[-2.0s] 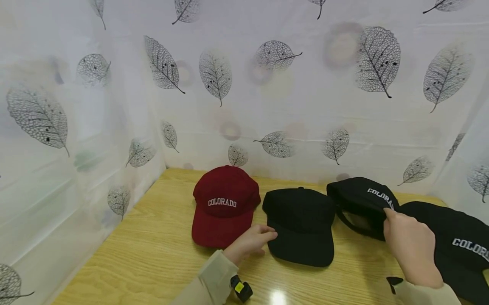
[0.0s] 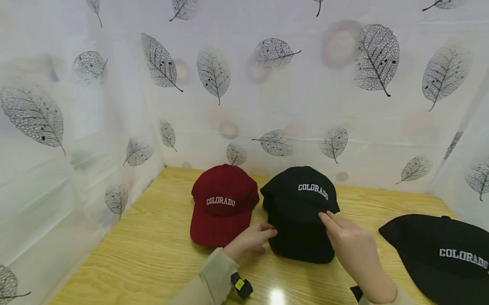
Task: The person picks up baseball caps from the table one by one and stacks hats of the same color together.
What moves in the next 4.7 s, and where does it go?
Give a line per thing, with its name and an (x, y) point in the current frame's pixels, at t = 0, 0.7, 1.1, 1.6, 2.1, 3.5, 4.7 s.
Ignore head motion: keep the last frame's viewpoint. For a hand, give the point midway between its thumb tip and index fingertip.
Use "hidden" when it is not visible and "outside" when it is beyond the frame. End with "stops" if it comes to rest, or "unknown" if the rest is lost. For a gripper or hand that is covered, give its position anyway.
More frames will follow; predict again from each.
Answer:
black COLORADO baseball cap: (301, 197) (300, 216) stops
left hand: (276, 232) (273, 230) (272, 229) (278, 215) (287, 213) (276, 232) (275, 229)
right hand: (323, 220) (307, 250) (305, 260) (316, 222) (311, 213) (324, 228) (349, 234)

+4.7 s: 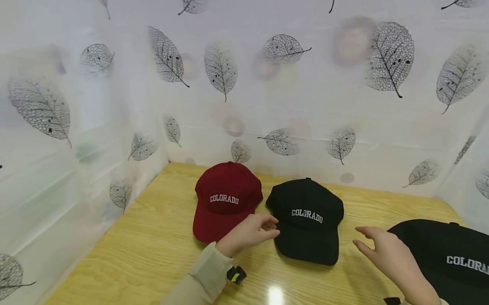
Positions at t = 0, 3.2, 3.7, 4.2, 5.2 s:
black COLORADO baseball cap: (449, 258) hidden (429, 247) (397, 199) (313, 203)
left hand: (279, 229) (281, 237) (285, 236) (294, 230) (292, 233)

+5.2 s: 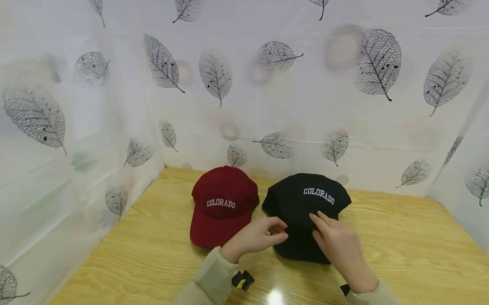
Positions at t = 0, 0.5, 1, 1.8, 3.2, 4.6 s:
black COLORADO baseball cap: (307, 205) (302, 190) (306, 206) (301, 217) (303, 228) (305, 223)
left hand: (288, 235) (286, 234) (285, 233) (281, 231) (298, 216) (276, 215)
right hand: (310, 220) (317, 215) (309, 227) (307, 256) (314, 217) (343, 224)

